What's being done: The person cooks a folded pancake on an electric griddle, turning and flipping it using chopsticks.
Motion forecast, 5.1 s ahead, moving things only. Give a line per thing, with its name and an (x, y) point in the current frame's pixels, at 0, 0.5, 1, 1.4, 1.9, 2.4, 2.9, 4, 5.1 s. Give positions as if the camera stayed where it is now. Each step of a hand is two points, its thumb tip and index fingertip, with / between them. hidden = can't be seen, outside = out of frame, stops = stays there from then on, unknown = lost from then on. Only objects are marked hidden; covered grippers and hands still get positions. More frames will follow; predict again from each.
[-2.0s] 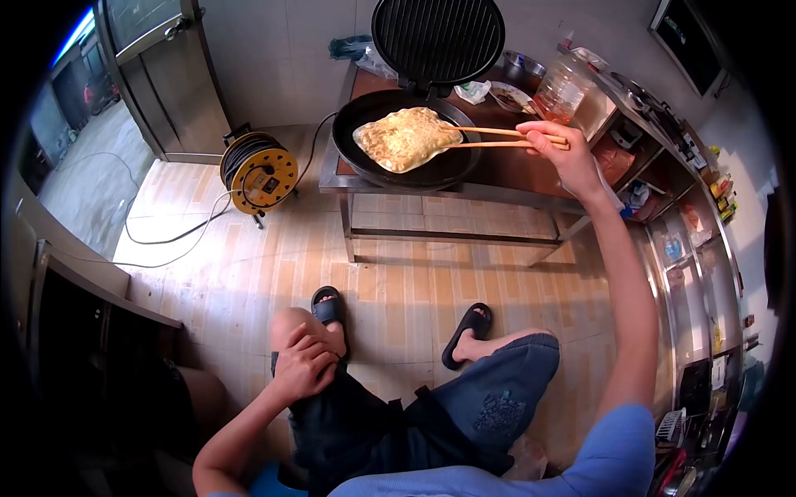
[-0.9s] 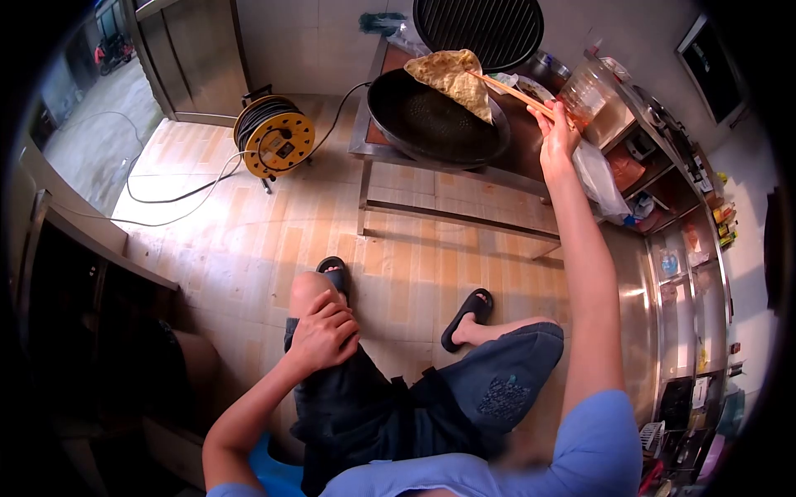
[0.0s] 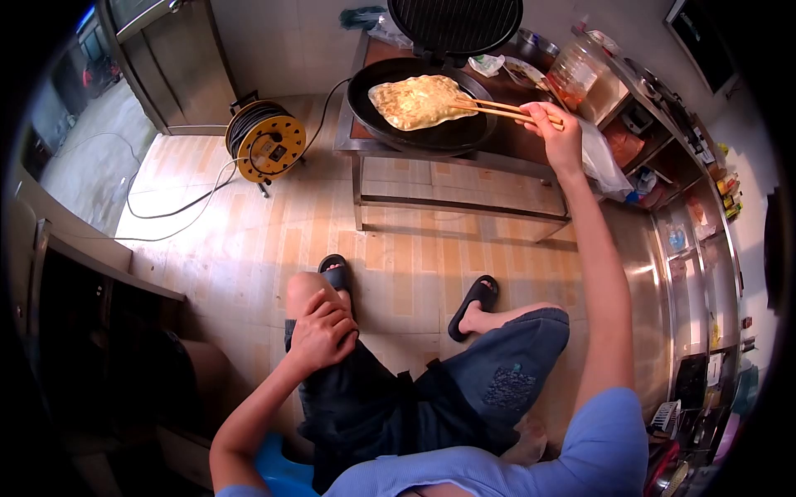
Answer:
folded golden pancake: (420, 102) (429, 102) (424, 101) (414, 100) (422, 77) (409, 58) (418, 113) (434, 115) (425, 105)
pair of wooden chopsticks: (505, 111) (503, 133) (489, 91) (445, 152) (413, 110) (500, 48) (507, 125) (496, 140) (479, 112)
right hand: (533, 102)/(523, 106) (512, 143)/(513, 137) (485, 63)/(489, 70) (451, 169)/(441, 159) (401, 107)/(402, 103) (546, 56)/(529, 56) (550, 127)/(536, 130) (514, 126)/(502, 135) (499, 97)/(486, 104)

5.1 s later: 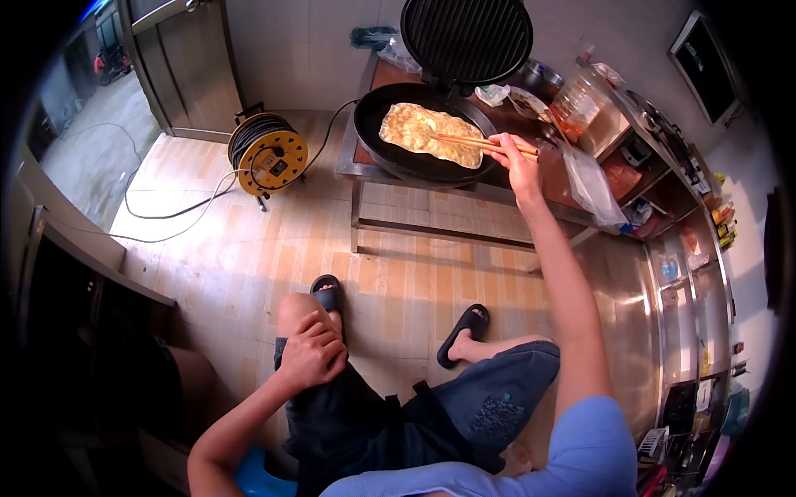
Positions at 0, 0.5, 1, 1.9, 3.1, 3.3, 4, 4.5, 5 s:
pair of wooden chopsticks: (484, 145) (495, 138) (476, 158) (441, 153) (550, 258) (563, 264) (555, 265) (558, 256) (540, 130)
left hand: (341, 355)/(340, 350) (344, 353)/(339, 350) (345, 354)/(339, 350) (357, 359)/(349, 354) (325, 259)/(312, 231) (342, 282)/(327, 252) (339, 294)/(315, 294) (332, 278)/(312, 283) (336, 301)/(336, 292)
right hand: (505, 132)/(492, 137) (516, 134)/(504, 134) (498, 152)/(484, 156) (456, 141)/(441, 145) (577, 294)/(572, 287) (584, 302)/(579, 293) (574, 301)/(569, 292) (585, 294)/(575, 282) (553, 127)/(542, 130)

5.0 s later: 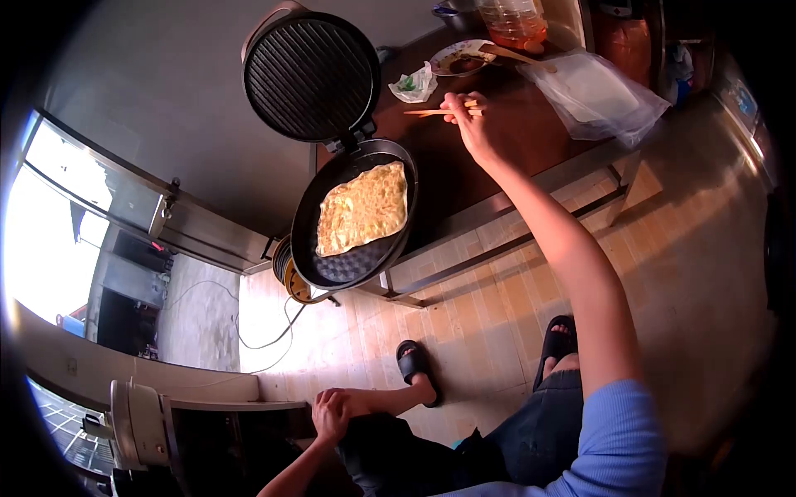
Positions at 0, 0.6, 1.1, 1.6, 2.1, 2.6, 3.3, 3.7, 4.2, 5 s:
pair of wooden chopsticks: (442, 112) (420, 109) (414, 118) (421, 118) (421, 117) (422, 118) (425, 120) (427, 124) (433, 108) (472, 147)
right hand: (449, 95)/(448, 107) (402, 132)/(403, 133) (382, 147)/(395, 141) (386, 145)/(399, 143) (387, 142)/(399, 142) (389, 141)/(400, 141) (393, 141)/(401, 143) (394, 140)/(401, 142) (409, 127)/(414, 131) (501, 184)/(507, 184)

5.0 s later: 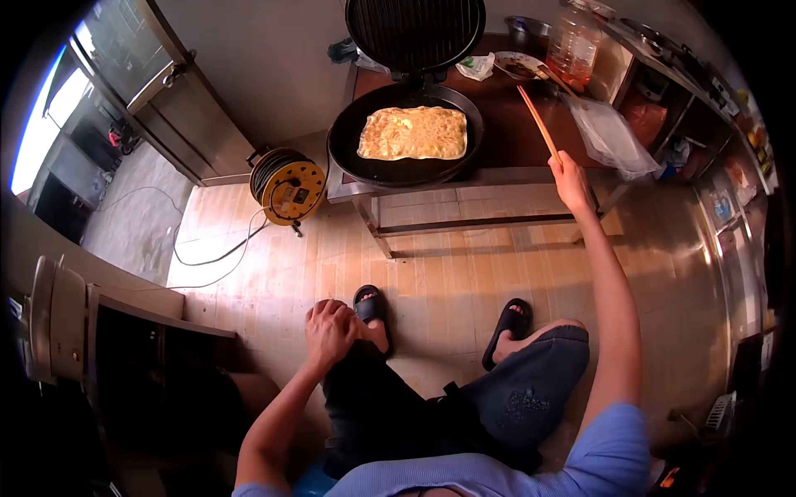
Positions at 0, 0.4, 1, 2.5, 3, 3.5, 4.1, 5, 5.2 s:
folded golden pancake: (413, 133) (413, 133) (413, 133) (413, 133) (413, 133) (406, 132) (427, 100) (412, 140) (405, 140)
pair of wooden chopsticks: (540, 125) (377, 312) (421, 315) (404, 212) (414, 213) (371, 176) (459, 107) (444, 120) (418, 146)
left hand: (354, 322)/(351, 315) (405, 344)/(425, 336) (426, 320)/(452, 317) (404, 210)/(432, 198) (478, 327)/(492, 301) (483, 341)/(496, 321) (474, 333)/(475, 317) stops
right hand: (551, 158)/(552, 160) (418, 366)/(413, 368) (484, 338)/(465, 321) (460, 210)/(447, 208) (456, 215)/(443, 210) (379, 197)/(377, 191) (498, 102)/(491, 104) (461, 110)/(455, 114) (423, 142)/(422, 140)

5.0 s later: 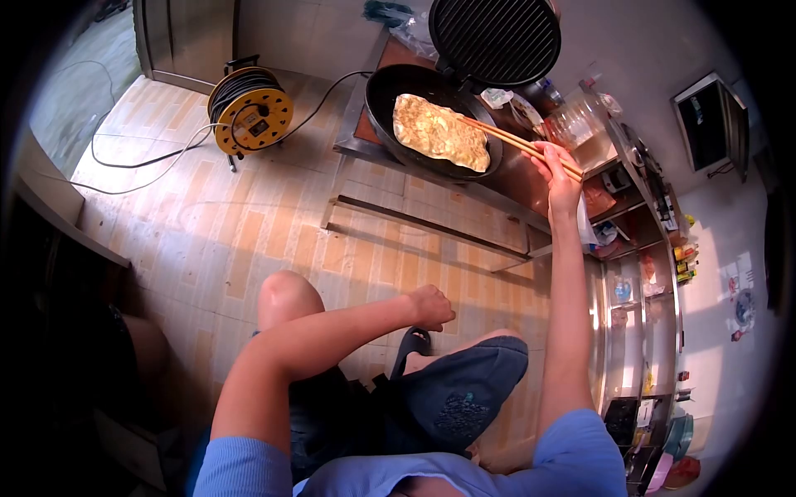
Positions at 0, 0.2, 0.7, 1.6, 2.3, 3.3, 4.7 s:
pair of wooden chopsticks: (520, 144) (487, 150) (510, 164) (515, 186) (490, 181) (520, 196) hidden
left hand: (438, 330)/(438, 318) (439, 331)/(440, 319) (434, 330)/(434, 319) (425, 327)/(424, 313) (422, 331)/(421, 317) stops
right hand: (542, 148)/(530, 145) (495, 150)/(492, 147) (531, 168)/(522, 165) (532, 193)/(523, 188) (502, 188)/(494, 185) (546, 208)/(536, 203) unknown

